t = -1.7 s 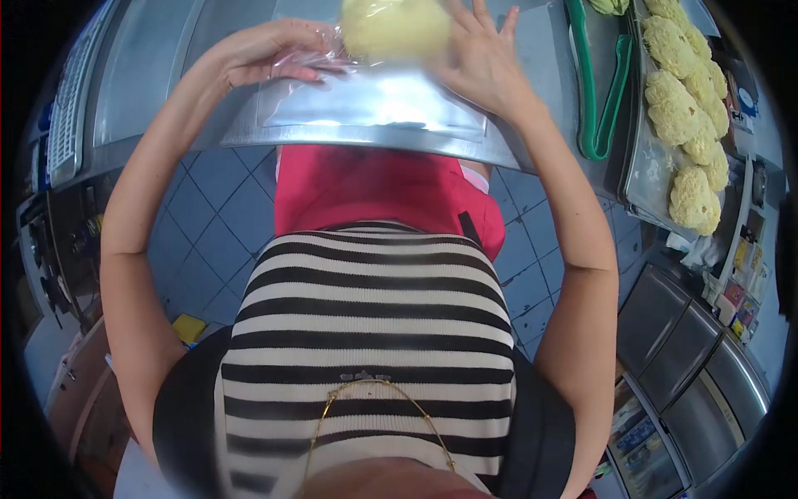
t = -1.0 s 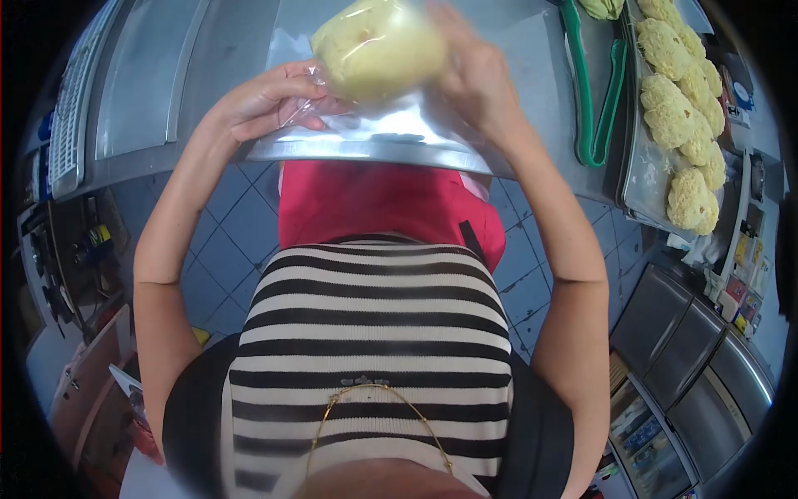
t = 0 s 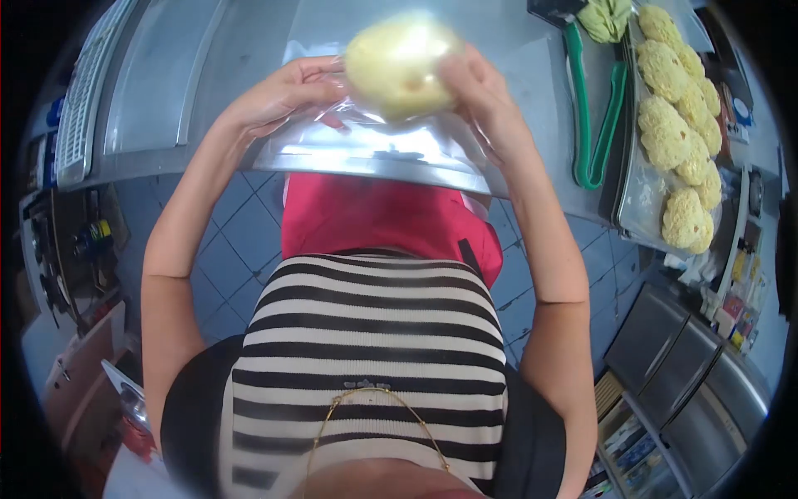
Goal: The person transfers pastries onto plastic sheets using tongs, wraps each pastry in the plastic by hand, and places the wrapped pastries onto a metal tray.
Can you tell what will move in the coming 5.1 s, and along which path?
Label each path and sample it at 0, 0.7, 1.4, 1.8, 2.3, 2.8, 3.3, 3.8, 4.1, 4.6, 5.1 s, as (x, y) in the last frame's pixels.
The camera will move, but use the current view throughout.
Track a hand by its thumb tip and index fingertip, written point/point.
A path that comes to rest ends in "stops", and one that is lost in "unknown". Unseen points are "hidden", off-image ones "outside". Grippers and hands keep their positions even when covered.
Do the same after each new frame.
plastic-wrapped yellow pastry: (401, 67) (422, 62) (387, 73) (392, 78) (396, 79) (385, 76) (389, 78) (387, 77) (389, 79) (403, 31) (393, 47)
left hand: (344, 91)/(366, 70) (333, 60)/(372, 80) (376, 26)/(405, 18) (393, 63)/(412, 16) (392, 63)/outside (395, 61)/(408, 14) (372, 96)/(410, 54) (379, 86)/(410, 44) (382, 77)/(409, 40) (351, 45)/(377, 22) (380, 66)/(380, 33)
right hand: (455, 45)/(423, 49) (451, 55)/(428, 16) (403, 118)/(367, 83) (423, 73)/(412, 27) (423, 28)/(419, 15) (408, 114)/(387, 75) (408, 126)/(399, 78) (408, 123)/(395, 76) (412, 125)/(397, 84) (467, 34)/(438, 31) (425, 48)/(417, 42)

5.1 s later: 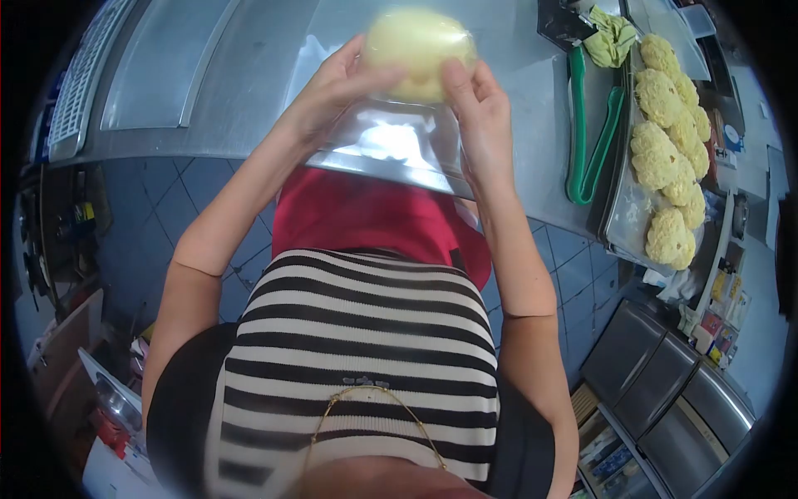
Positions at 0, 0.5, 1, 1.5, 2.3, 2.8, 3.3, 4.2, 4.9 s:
plastic-wrapped yellow pastry: (419, 54) (421, 62) (414, 62) (413, 66) (417, 71) (418, 71) (415, 67) (420, 69) (411, 62)
left hand: (407, 70)/(405, 38) (407, 79)/(402, 50) (400, 64)/(404, 54) (400, 68)/(405, 59) (398, 67)/(406, 61) (389, 49)/(411, 57) (379, 40)/(407, 48) (352, 28)/(412, 42) (404, 79)/(437, 37)
right hand: (451, 59)/(439, 52) (445, 76)/(452, 63) (447, 72)/(449, 55) (446, 68)/(460, 53) (447, 71)/(444, 55) (476, 60)/(441, 64) (476, 70)/(457, 64) (457, 71)/(449, 57) (420, 104)/(415, 72)

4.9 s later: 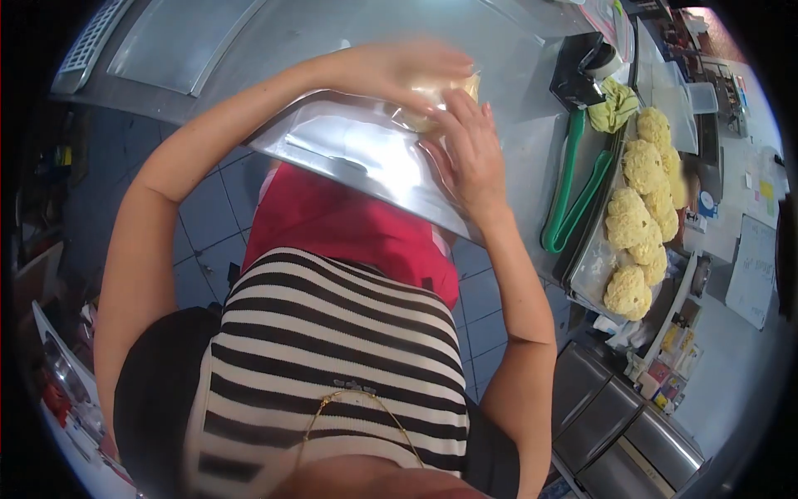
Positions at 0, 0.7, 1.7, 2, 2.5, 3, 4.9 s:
plastic-wrapped yellow pastry: (439, 97) (440, 100) (443, 99) (441, 103) (439, 103) (458, 64) outside
left hand: (429, 112)/(468, 79) (432, 113)/(466, 90) (434, 114)/(476, 61) (436, 111)/(475, 38) (437, 99)/(474, 65) (411, 5)/(442, 19) outside
right hand: (435, 138)/(442, 108) (602, 76)/(594, 78) (572, 93)/(561, 96) (477, 80)/(486, 62) (450, 138)/(499, 93) (473, 86)/(478, 57) (550, 218)/(570, 205)

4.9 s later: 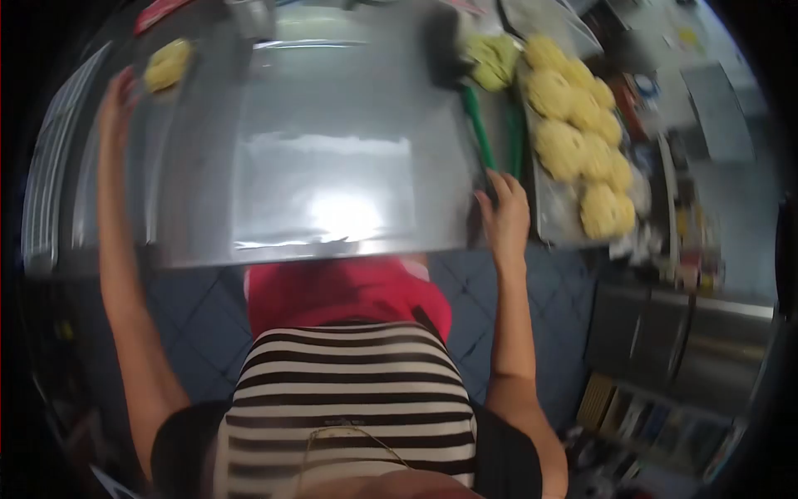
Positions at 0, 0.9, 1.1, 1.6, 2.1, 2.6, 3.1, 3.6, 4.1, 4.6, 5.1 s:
round yellow pastry: (561, 150) (561, 150) (561, 150) (561, 150) (580, 149) (393, 92) (317, 115) stops
green plastic tongs: (497, 140) (568, 215) (562, 224) (563, 193) (576, 202) (447, 161) (384, 150) (427, 155) (555, 176) (553, 185) (553, 185)
left hand: (110, 84)/(124, 71) (172, 91)/(188, 74) (204, 84)/(223, 66) (220, 98)/(239, 84) (240, 119)/(253, 108) (253, 166)/(251, 123) (253, 167)/(251, 123) (252, 165)/(251, 124) (246, 154)/(249, 137) (331, 224)/(328, 212) (336, 218)/(327, 210)
right hand: (482, 193)/(494, 171) (543, 259)/(586, 240) (549, 259)/(587, 247) (558, 229)/(583, 220) (572, 232)/(581, 221) (471, 202)/(484, 155) (413, 177)/(414, 134) (461, 198)/(468, 147) (552, 215)/(576, 202) (397, 221)/(398, 211) (396, 200)/(401, 205)

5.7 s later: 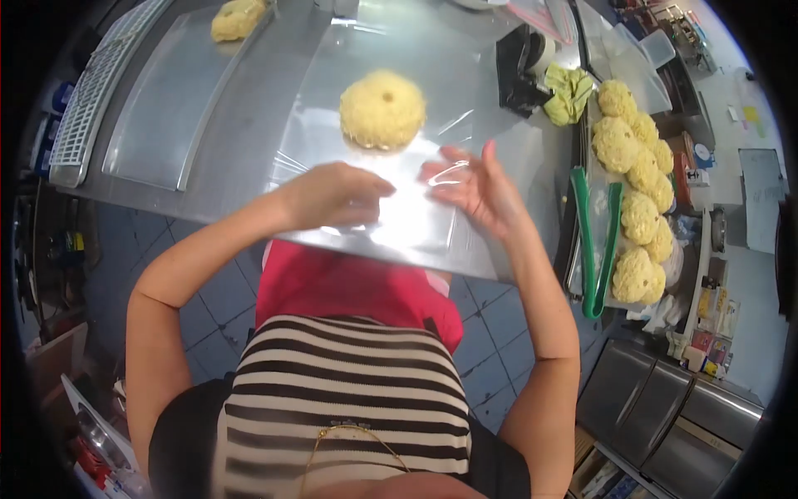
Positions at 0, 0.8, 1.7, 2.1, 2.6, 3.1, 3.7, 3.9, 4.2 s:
clear plastic sheet: (380, 122) (389, 97) (386, 102) (387, 103) (388, 130) (387, 135) stops
left hand: (374, 213)/(372, 208) (397, 79)/(388, 74) (313, 77)/(310, 73) (304, 69)/(302, 66) (292, 117)/(291, 110) (290, 117)/(287, 116) (295, 112)/(300, 96) (291, 117)/(300, 100) (291, 115)/(300, 103)
right hand: (470, 146)/(444, 152) (475, 90)/(475, 82) (462, 109)/(460, 95) (478, 112)/(476, 100) (482, 143)/(483, 135) (482, 145)/(495, 125) (475, 135)/(482, 118) (474, 141)/(476, 124) (476, 146)/(477, 127)

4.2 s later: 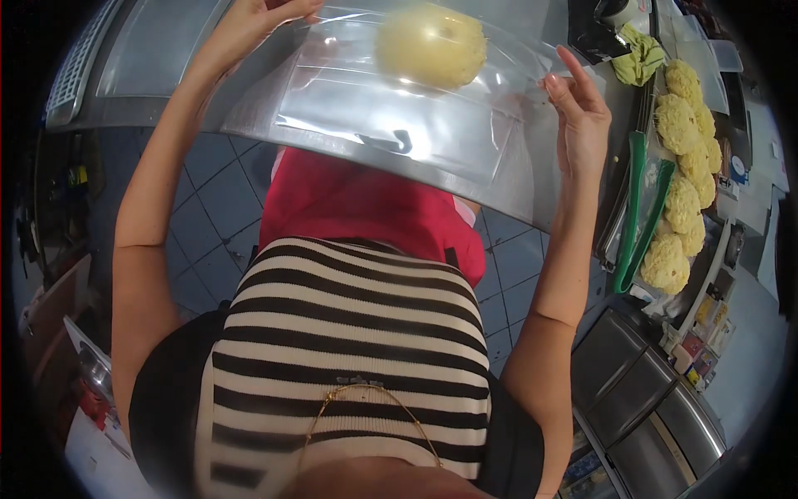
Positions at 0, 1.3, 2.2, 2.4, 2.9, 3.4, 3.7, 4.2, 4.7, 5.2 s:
left hand: (325, 2)/outside (327, 3)/(324, 10) outside outside (323, 11)/(324, 9) (344, 35)/(338, 29) (358, 43)/(357, 30) (367, 45)/(365, 34) stops
right hand: (550, 75)/(551, 56) (549, 79)/(545, 77) (544, 77)/(558, 68) (543, 74)/(558, 66) (533, 83)/(549, 76) (508, 85)/(507, 82) (509, 90)/(513, 74) (488, 93)/(492, 83) (487, 83)/(490, 74) (486, 84)/(488, 82)

